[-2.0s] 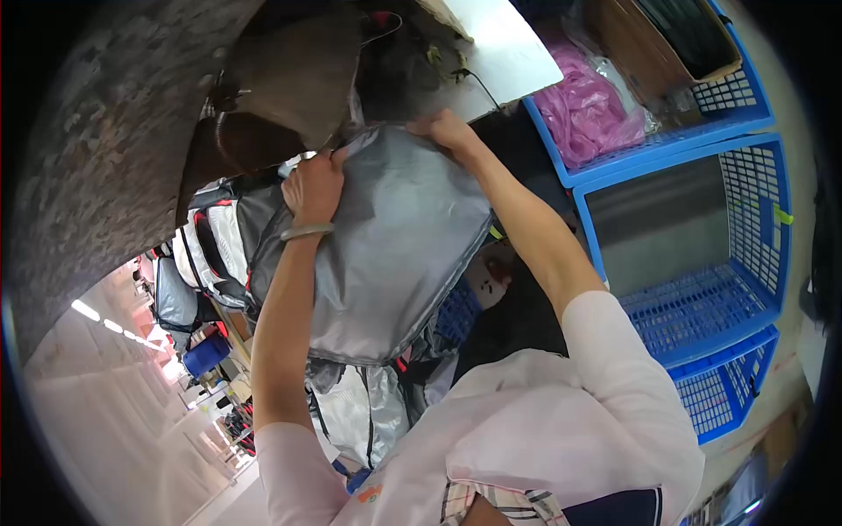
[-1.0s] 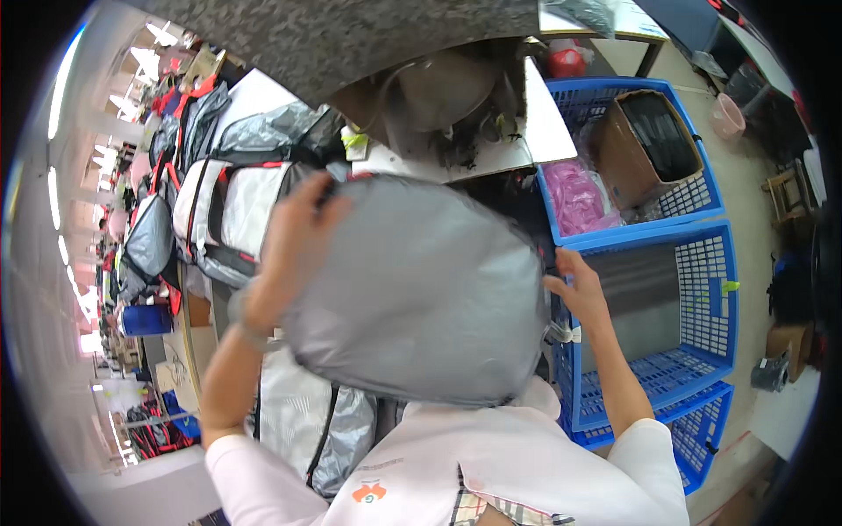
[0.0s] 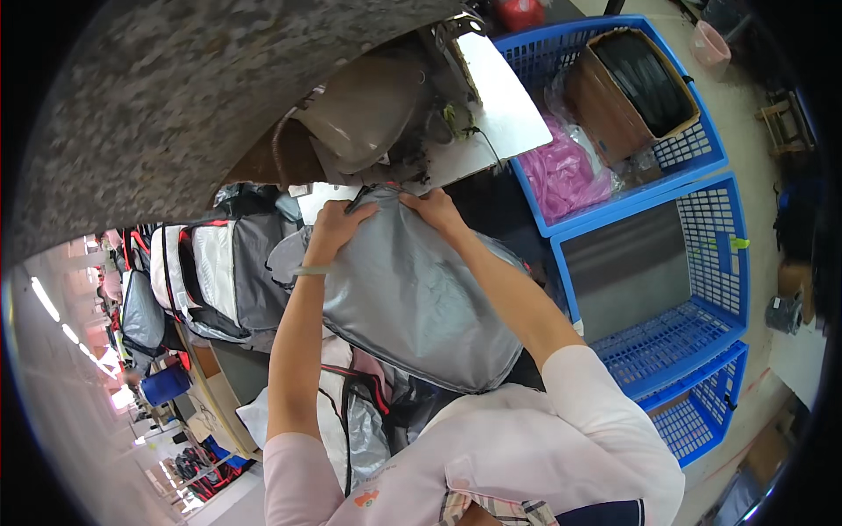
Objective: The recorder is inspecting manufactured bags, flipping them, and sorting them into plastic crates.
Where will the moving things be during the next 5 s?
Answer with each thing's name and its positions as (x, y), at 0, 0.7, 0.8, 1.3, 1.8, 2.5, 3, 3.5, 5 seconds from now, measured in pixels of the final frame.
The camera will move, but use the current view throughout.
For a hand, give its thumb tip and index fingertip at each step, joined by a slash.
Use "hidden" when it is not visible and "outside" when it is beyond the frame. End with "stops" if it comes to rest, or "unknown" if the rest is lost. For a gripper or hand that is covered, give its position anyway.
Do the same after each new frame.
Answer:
gray and black bag with silver lining and red trim: (410, 289) (404, 276) (405, 275) (416, 275) (420, 276) (423, 281) (424, 275) (439, 357) (633, 409)
left hand: (374, 206)/(360, 206) (348, 191)/(343, 190) (353, 190)/(347, 186) (371, 184)/(361, 183) (384, 183)/(366, 183) (381, 188)/(365, 198) (384, 184)/(367, 189) (326, 377)/(313, 364) (655, 437)/(666, 427)
right hand: (402, 197)/(420, 205) (392, 175)/(402, 175) (394, 174)/(401, 174) (414, 177)/(418, 181) (423, 178)/(428, 187) (424, 183)/(430, 190) (434, 181)/(437, 186) (551, 343)/(550, 344) (644, 454)/(651, 445)

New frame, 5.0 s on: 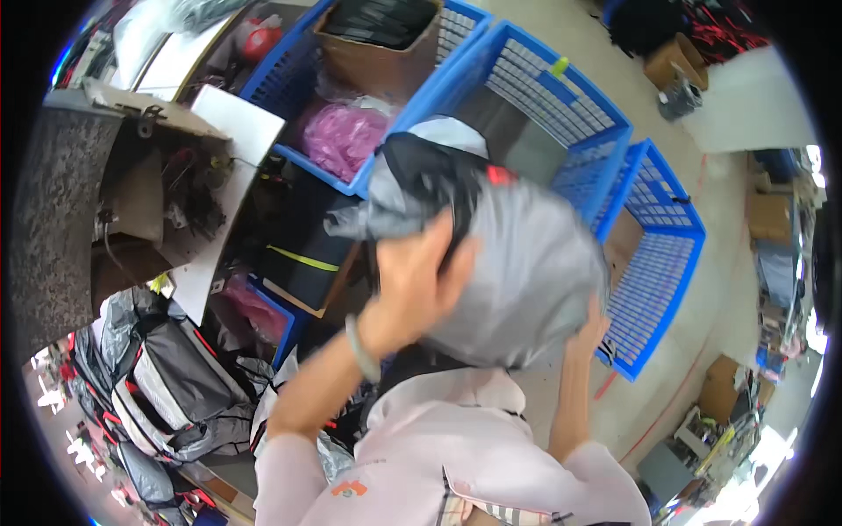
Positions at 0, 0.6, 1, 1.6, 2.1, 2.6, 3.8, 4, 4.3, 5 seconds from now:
gray and black bag with silver lining and red trim: (487, 256) (520, 165) (454, 177) stops
gray and white bag with silver lining and red trim: (168, 375) (168, 375) (168, 375) (166, 390) (167, 448) (188, 456) (203, 352) (202, 338) (201, 333) (189, 439)
left hand: (471, 248)/(457, 224) (436, 252)/(423, 239) (240, 422)/(240, 429) (203, 420)/(211, 422) outside/(190, 523) (143, 522)/outside (115, 357)/(126, 365) (112, 338)/(121, 347) (110, 329)/(119, 334) (96, 490)/(102, 487)
right hand: (585, 296)/(592, 283) (576, 268)/(575, 273) (433, 199)/(432, 200) (223, 326)/(223, 312) (144, 410)/(129, 398) (195, 356)/(210, 363) (212, 250)/(219, 245) (208, 238)/(217, 231) (207, 232)/(219, 220) (209, 283)/(222, 284)

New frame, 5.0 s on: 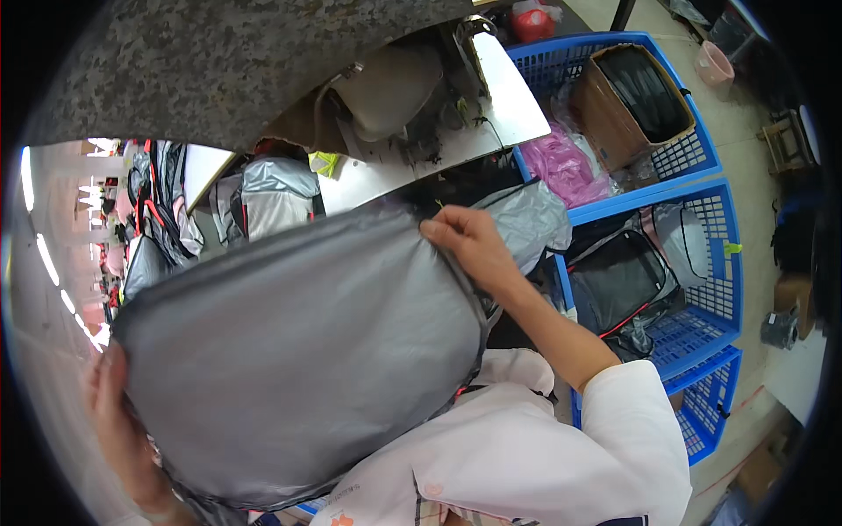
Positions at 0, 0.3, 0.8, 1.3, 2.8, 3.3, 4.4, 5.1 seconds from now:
gray and white bag with silver lining and red trim: (303, 362) (375, 275) (340, 239) (342, 229) (416, 268) (424, 240) (429, 232) (247, 451)
left hand: (120, 351)/(130, 345) (247, 222)/(253, 227) (241, 200)/(244, 216) (243, 173)/(246, 189) (371, 218)/(360, 202) (387, 177)/(387, 174) (401, 172)/(397, 171) (139, 461)/(146, 462)
right hand: (430, 232)/(435, 239) (439, 192)/(444, 199) (411, 164)/(418, 164) (413, 152)/(426, 147) (507, 248)/(505, 254) (512, 249)/(509, 252) (515, 243)/(512, 251) (371, 429)/(379, 426)

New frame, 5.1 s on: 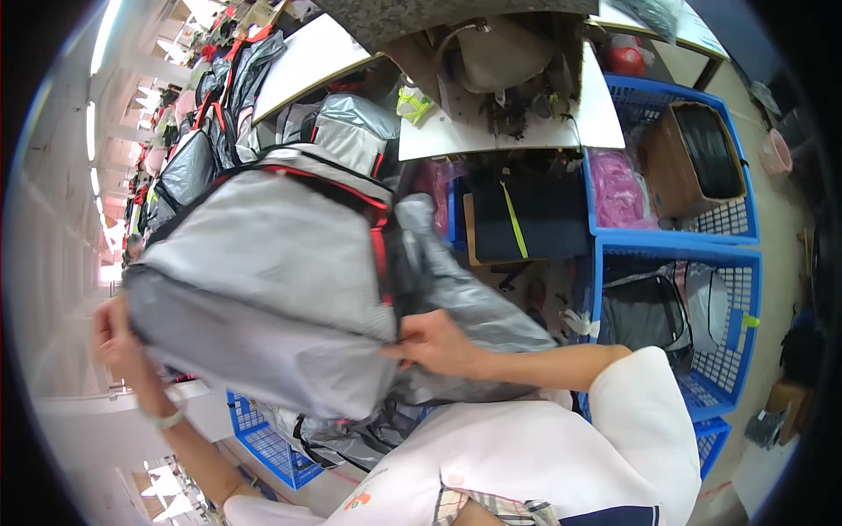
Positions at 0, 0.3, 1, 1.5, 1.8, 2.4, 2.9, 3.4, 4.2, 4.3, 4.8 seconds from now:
gray and white bag with silver lining and red trim: (270, 283) (181, 452) (281, 419) (327, 359) (423, 264) (449, 222) (396, 242) (421, 197) (433, 186) (436, 186) (445, 187)
left hand: (113, 297)/(120, 302) (82, 450)/(68, 435) (378, 452)/(374, 438) (302, 267)/(291, 273) (429, 159)/(424, 156) (453, 133)/(446, 131) (433, 162)/(427, 162) (445, 116)/(438, 116) (451, 101)/(443, 102) (456, 101)/(447, 102) (471, 105)/(460, 106)
right hand: (389, 352)/(396, 353) (317, 509)/(323, 507) (385, 342)/(384, 337) (402, 281)/(398, 262) (531, 191)/(503, 199) (529, 156)/(518, 163) (473, 191)/(451, 198) (501, 147)/(499, 161) (505, 127)/(504, 134) (509, 129)/(508, 135) (520, 136)/(520, 143)

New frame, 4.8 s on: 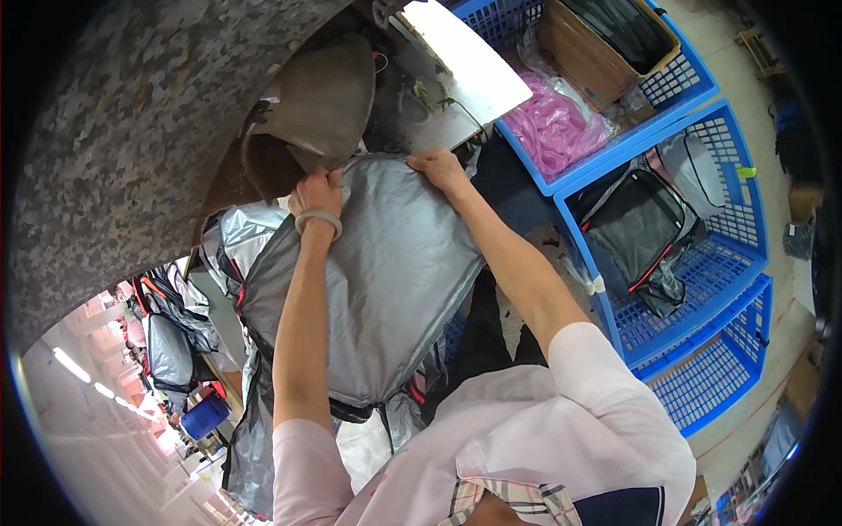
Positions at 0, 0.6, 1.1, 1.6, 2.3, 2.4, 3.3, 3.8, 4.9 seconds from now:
gray and white bag with silver lining and red trim: (371, 274) (382, 319) (406, 354) (432, 311) (417, 274) (414, 270) (425, 253) (430, 261) (433, 265)
left hand: (336, 171)/(326, 177) (293, 341)/(247, 337) (319, 375)/(318, 397) (357, 289)/(332, 285) (347, 219)/(327, 220) (348, 209)/(327, 209) (354, 189)/(329, 184) (363, 203)/(339, 199) (366, 209)/(345, 210)
right hand: (409, 161)/(415, 164) (469, 219)/(466, 217) (339, 296)/(345, 283) (402, 230)/(417, 227) (379, 180)/(397, 182) (379, 173)/(397, 173) (387, 160)/(401, 165) (397, 170)/(412, 176) (397, 179)/(415, 174)

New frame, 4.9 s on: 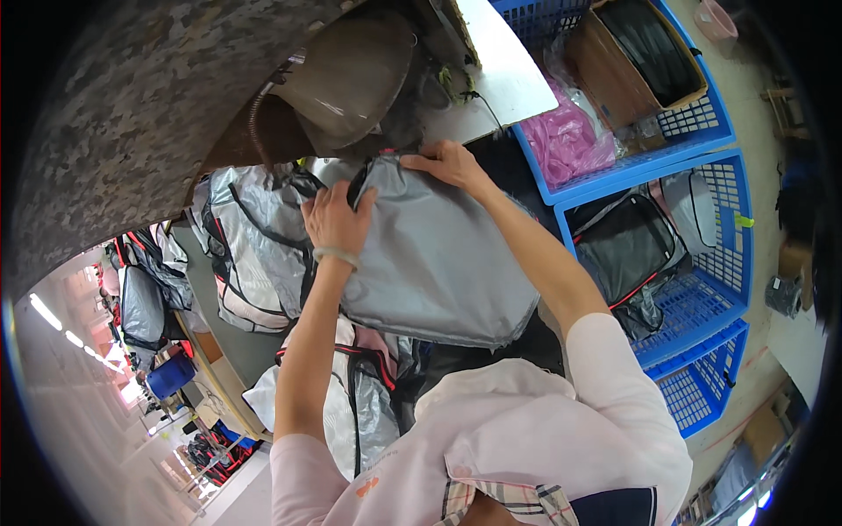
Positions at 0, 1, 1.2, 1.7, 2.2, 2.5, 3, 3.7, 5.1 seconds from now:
gray and white bag with silver lining and red trim: (428, 256) (422, 244) (425, 242) (427, 241) (436, 250) (451, 321) (464, 500) (679, 322) (661, 260)
left hand: (370, 190)/(347, 188) (372, 154)/(360, 158) (367, 155)/(356, 158) (371, 152)/(359, 158) (369, 174)/(356, 177) (367, 293)/(347, 295) outside unknown
right hand: (405, 163)/(423, 161) (396, 143)/(404, 140) (391, 144)/(399, 141) (396, 141)/(403, 139) (426, 163)/(430, 152) (527, 277)/(540, 270) (542, 434)/(578, 403) (685, 377)/(686, 378) (677, 290)/(676, 301)

